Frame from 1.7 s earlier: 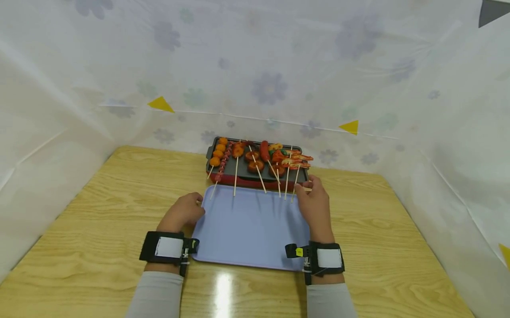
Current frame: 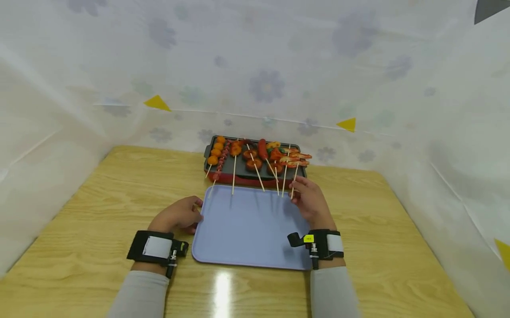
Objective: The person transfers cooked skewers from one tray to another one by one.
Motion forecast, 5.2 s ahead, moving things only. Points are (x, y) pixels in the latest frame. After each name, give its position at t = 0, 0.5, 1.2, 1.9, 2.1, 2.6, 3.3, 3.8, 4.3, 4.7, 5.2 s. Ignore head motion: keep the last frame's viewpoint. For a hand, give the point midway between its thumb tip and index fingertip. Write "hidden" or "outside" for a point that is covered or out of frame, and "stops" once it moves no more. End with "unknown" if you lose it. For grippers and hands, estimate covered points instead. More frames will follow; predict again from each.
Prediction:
shrimp skewer: (299, 161) (304, 161) (310, 159) (310, 166) (310, 168) (305, 174) (296, 198) (295, 205) (297, 211) (292, 212) (292, 212)
right hand: (296, 178) (297, 181) (305, 189) (309, 202) (310, 205) (310, 213) (312, 231) (312, 237) (311, 241) (305, 229) (300, 209)

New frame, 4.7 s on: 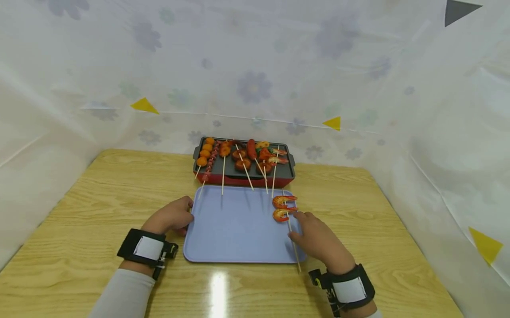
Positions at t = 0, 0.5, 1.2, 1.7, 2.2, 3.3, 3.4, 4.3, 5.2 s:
right hand: (294, 226) (289, 207) (290, 186) (280, 178) (278, 180) (281, 188) (282, 188) (283, 190) (288, 195)

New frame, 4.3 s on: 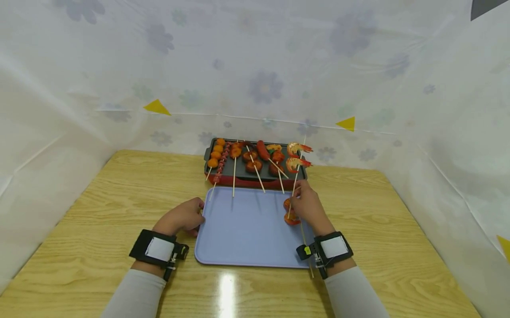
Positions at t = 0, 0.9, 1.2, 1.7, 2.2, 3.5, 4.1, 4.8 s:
shrimp skewer: (297, 157) (300, 160) (301, 166) (304, 176) (300, 195) (285, 207) stops
right hand: (295, 192) (300, 197) (303, 202) (310, 213) (310, 235) (295, 249) (295, 223) (282, 204)

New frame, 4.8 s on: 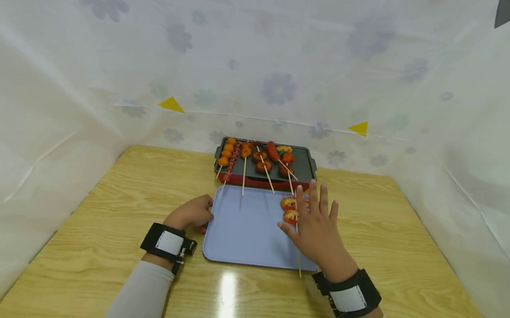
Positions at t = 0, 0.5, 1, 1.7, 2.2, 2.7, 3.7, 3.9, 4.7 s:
mixed vegetable skewer: (287, 159) (287, 159) (287, 159) (285, 158) (286, 156) (286, 155) (295, 154) (295, 154) (300, 156)
right hand: (292, 206) (302, 182) (298, 177) (294, 182) (291, 185) (289, 189) (291, 192) (292, 192) (295, 196)

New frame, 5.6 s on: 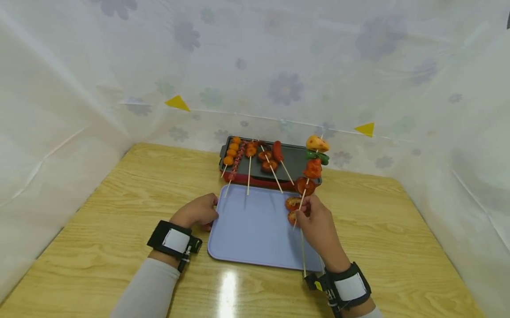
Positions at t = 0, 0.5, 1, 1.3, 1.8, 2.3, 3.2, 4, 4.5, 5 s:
mixed vegetable skewer: (313, 168) (309, 180) (295, 199) (292, 203) (288, 208) stops
right hand: (302, 209) (301, 224) (296, 244) (294, 248) (291, 254) (290, 256) (289, 250) (293, 216) unknown

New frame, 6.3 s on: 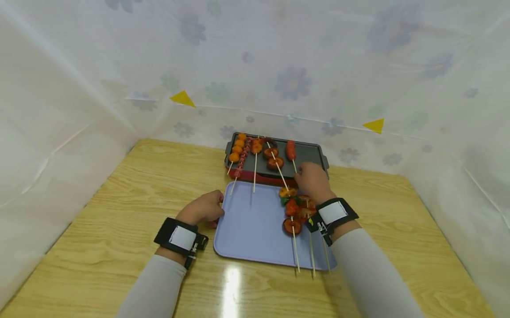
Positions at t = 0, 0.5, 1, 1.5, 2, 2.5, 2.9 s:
red sausage skewer: (291, 151) (291, 151) (292, 154) (299, 151) (304, 155) (302, 163) (305, 167)
right hand: (302, 176) (302, 176) (300, 176) (302, 178) (301, 188) (300, 198) (301, 204)

